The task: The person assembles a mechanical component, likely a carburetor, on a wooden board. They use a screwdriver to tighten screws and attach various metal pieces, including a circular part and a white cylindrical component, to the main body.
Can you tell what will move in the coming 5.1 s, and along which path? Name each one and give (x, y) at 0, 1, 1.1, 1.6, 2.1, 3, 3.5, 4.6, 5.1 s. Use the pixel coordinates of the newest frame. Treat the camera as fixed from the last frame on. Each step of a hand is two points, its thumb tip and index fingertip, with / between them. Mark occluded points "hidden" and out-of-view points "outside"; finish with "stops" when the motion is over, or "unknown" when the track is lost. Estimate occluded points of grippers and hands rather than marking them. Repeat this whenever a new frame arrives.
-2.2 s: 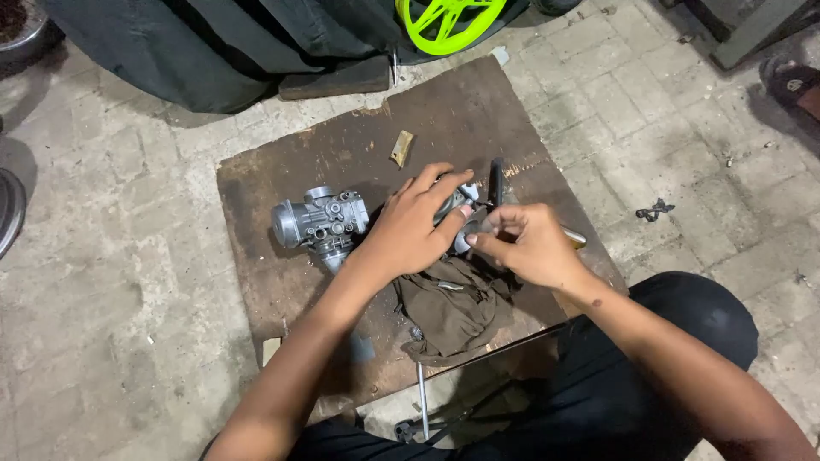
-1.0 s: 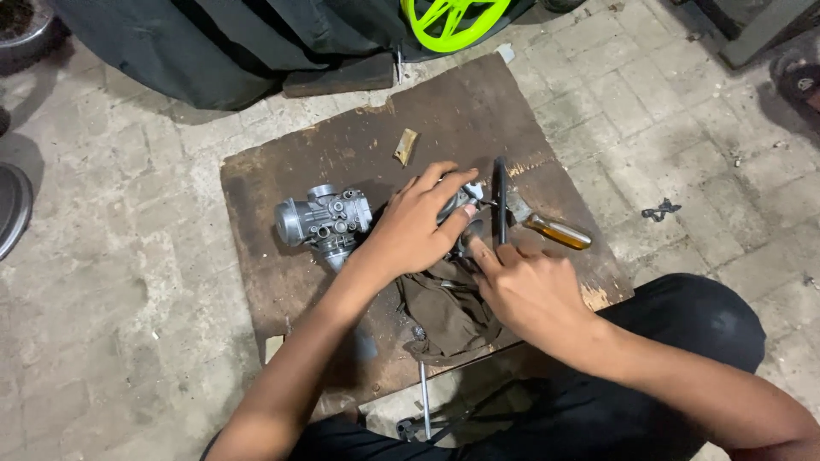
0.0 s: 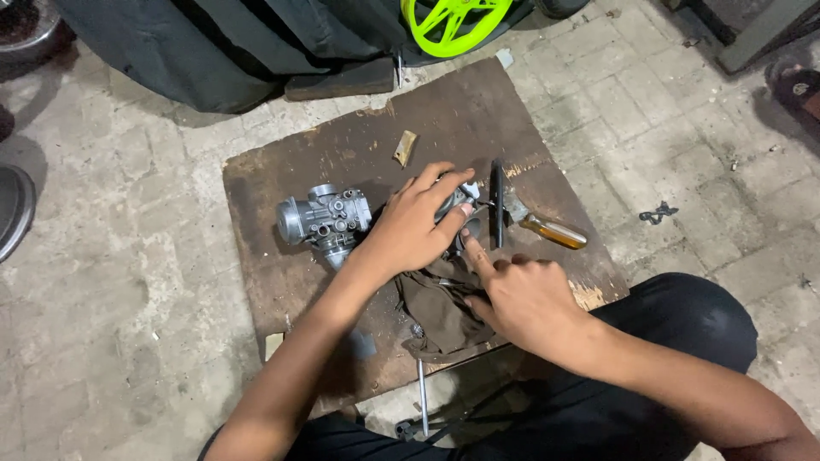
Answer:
silver metal carburetor body: (454, 210) (440, 222) (441, 220) (450, 214) (448, 213) (450, 214) (450, 212) (441, 229) (434, 234)
left hand: (460, 207)/(471, 174) (443, 230)/(453, 191) (443, 227)/(456, 189) (454, 212)/(466, 177) (454, 213)/(464, 176) (455, 211)/(465, 176) (456, 209)/(465, 175) (456, 231)/(452, 213) (443, 249)/(427, 249)
right hand: (477, 303)/(472, 235) (460, 327)/(450, 254) (466, 330)/(453, 250) (462, 310)/(446, 248) (478, 305)/(464, 246) (479, 310)/(464, 256) (488, 280)/(467, 233) (479, 310)/(461, 256) (476, 318)/(452, 272)

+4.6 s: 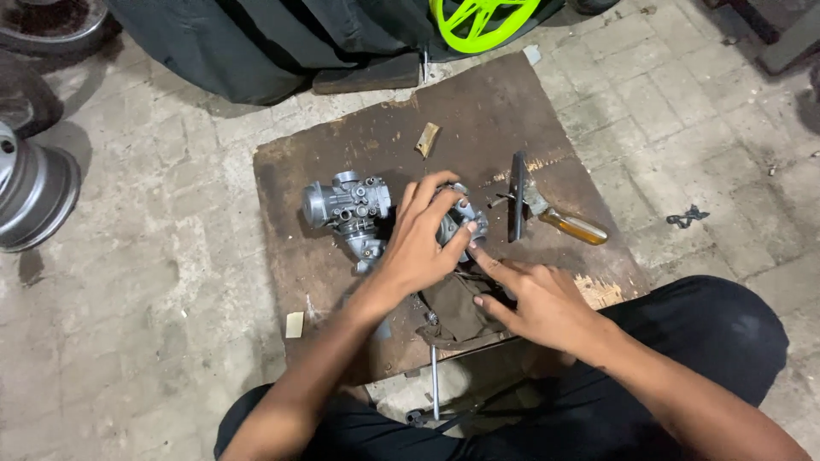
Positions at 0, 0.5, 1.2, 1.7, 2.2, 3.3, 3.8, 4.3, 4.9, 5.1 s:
silver metal carburetor body: (454, 220) (446, 225) (439, 231) (444, 221) (442, 209) (445, 213) (446, 210) (440, 210) stops
left hand: (468, 223)/(465, 206) (454, 240)/(438, 239) (445, 247)/(428, 233) (454, 232)/(459, 196) (448, 216)/(453, 175) (455, 203)/(447, 182) stops
right hand: (488, 301)/(472, 249) (485, 309)/(463, 263) (483, 304)/(464, 277) (490, 294)/(459, 259) (506, 268)/(466, 233) (447, 294)/(449, 298) (478, 244)/(475, 248) (482, 234)/(485, 238) stops

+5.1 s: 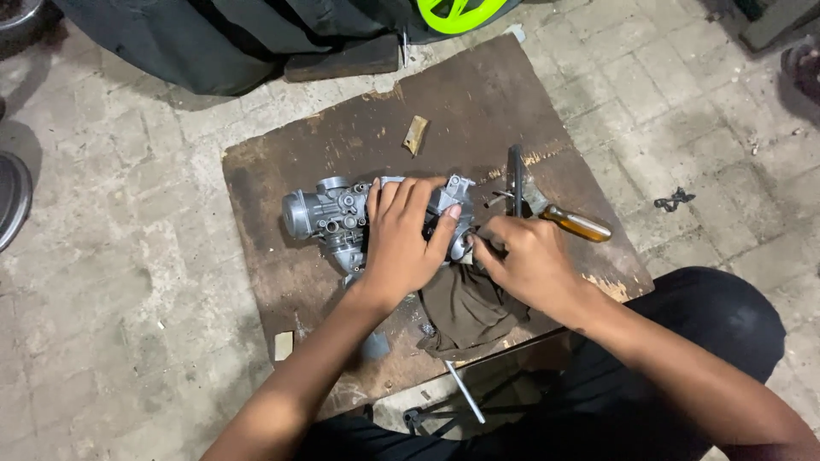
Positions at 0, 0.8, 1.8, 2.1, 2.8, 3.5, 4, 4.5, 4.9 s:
right hand: (479, 235)/(495, 242) (480, 231)/(486, 235) (481, 241)/(483, 255) (478, 243)/(477, 260) (485, 239)/(486, 252) (477, 243)/(483, 255) (476, 239)/(490, 245) (478, 237)/(491, 243) (473, 237)/(487, 240)

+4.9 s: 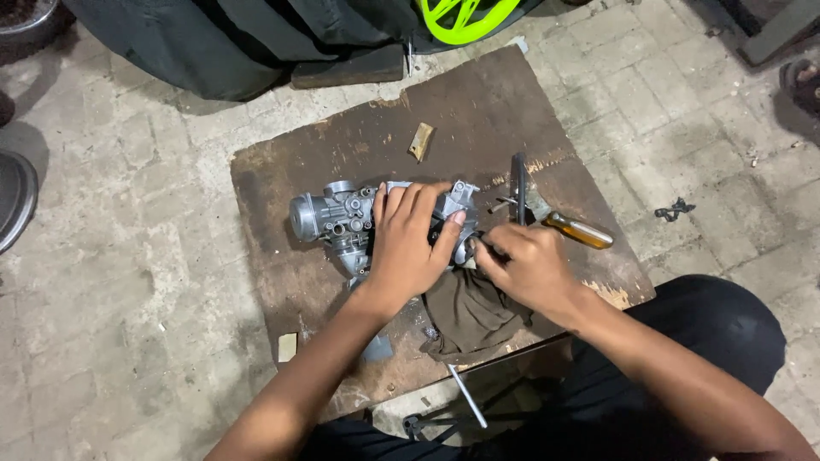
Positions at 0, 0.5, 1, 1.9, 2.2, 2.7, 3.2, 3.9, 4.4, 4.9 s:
right hand: (477, 242)/(490, 246) (479, 249)/(489, 244) (468, 241)/(487, 262) (464, 244)/(484, 258) (464, 245)/(486, 259) (468, 247)/(482, 259) (472, 273)/(461, 251) (479, 290)/(461, 254) (488, 316)/(466, 262) (489, 309)/(465, 254)

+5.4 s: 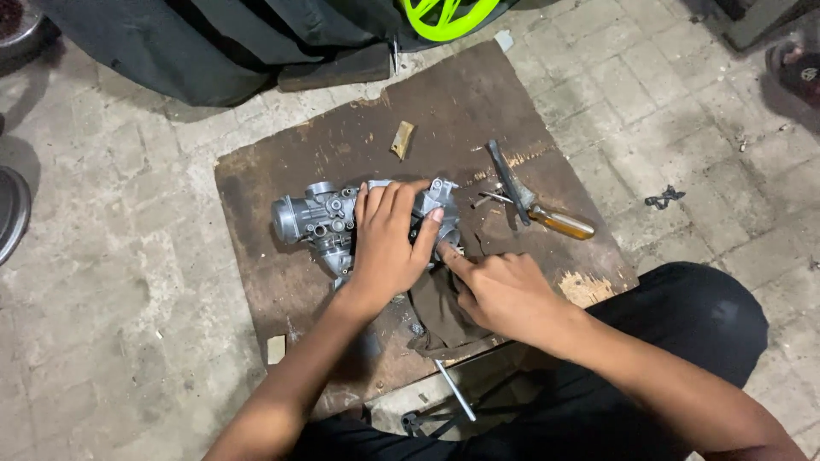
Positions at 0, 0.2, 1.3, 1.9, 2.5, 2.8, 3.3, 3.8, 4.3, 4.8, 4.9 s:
silver metal carburetor body: (424, 216) (422, 217) (426, 218) (426, 217) (432, 214) stops
right hand: (470, 295)/(449, 248) (471, 299)/(451, 252) (469, 305)/(452, 255) (466, 294)/(451, 237) (461, 311)/(446, 263) (488, 274)/(461, 228) (468, 312)/(448, 284) (488, 283)/(467, 231) (512, 247)/(462, 246) (445, 310)/(444, 251) (450, 307)/(446, 251)

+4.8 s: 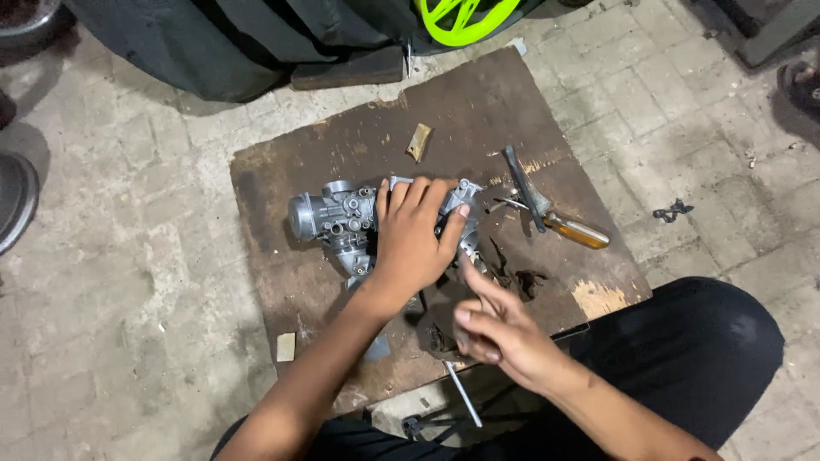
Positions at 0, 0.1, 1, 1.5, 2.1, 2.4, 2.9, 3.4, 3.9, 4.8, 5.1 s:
small gray sandpaper piece: hidden hidden (469, 247) (474, 247) (479, 246) (490, 242) (489, 233) (489, 232) (490, 238) (482, 240) (483, 233)
right hand: (458, 312)/(456, 254) (462, 309)/(458, 254) (476, 257)/(467, 254) (479, 253)/(483, 259) (493, 252)/(488, 251) (503, 251)/(498, 245) (498, 236)/(505, 233) (498, 229)/(510, 234) (495, 244)/(500, 244) (487, 248)/(488, 256) (484, 243)/(493, 234)

